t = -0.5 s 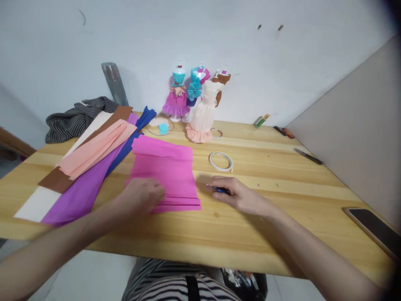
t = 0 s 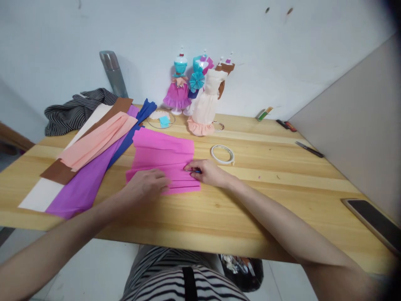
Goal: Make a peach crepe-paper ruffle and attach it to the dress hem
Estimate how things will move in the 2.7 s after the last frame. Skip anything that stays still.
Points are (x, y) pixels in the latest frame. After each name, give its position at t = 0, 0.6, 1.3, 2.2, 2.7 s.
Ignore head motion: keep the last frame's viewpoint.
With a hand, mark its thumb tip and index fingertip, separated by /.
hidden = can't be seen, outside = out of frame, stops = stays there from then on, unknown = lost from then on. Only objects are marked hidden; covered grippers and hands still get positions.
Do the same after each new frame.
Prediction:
small blue-handled snips: (195, 171) (207, 169) (212, 178) (207, 165) (214, 168)
left hand: (165, 186)/(165, 189) (179, 200)/(181, 180) (179, 203)/(182, 179) (145, 188)/(148, 175) (145, 181)/(147, 183)
right hand: (193, 175)/(184, 172) (203, 174)/(196, 173) (208, 184)/(199, 178) (197, 168)/(209, 176) (215, 171)/(211, 165)

